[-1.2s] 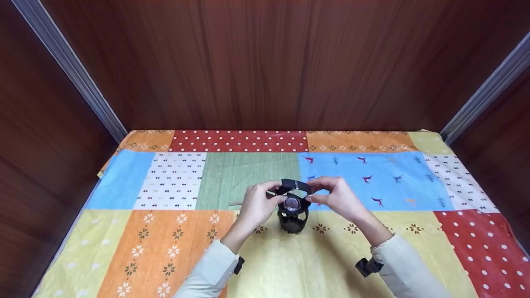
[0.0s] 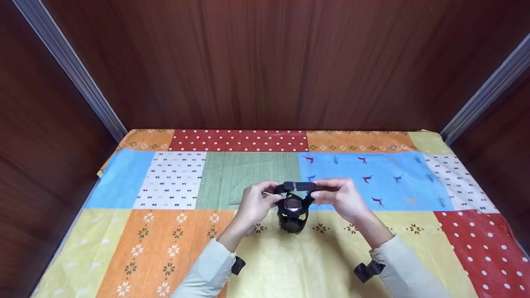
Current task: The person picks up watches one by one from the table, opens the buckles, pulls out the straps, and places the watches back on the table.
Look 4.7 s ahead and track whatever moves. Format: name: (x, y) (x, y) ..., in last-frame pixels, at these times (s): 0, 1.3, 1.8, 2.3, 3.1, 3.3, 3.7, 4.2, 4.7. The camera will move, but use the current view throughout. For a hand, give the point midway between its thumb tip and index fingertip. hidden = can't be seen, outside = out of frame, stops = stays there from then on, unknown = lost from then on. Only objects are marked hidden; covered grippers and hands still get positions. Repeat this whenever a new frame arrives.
black wristwatch: (294, 199) (296, 201) (298, 206) (306, 211) (321, 213) (325, 214) (329, 218) (330, 219) (328, 212)
left hand: (286, 189) (282, 189) (285, 188) (294, 191) (309, 190) (313, 189) (318, 192) (320, 197) (317, 194)
right hand: (313, 188) (325, 186) (324, 186) (326, 187) (340, 190) (343, 191) (346, 194) (347, 196) (348, 199)

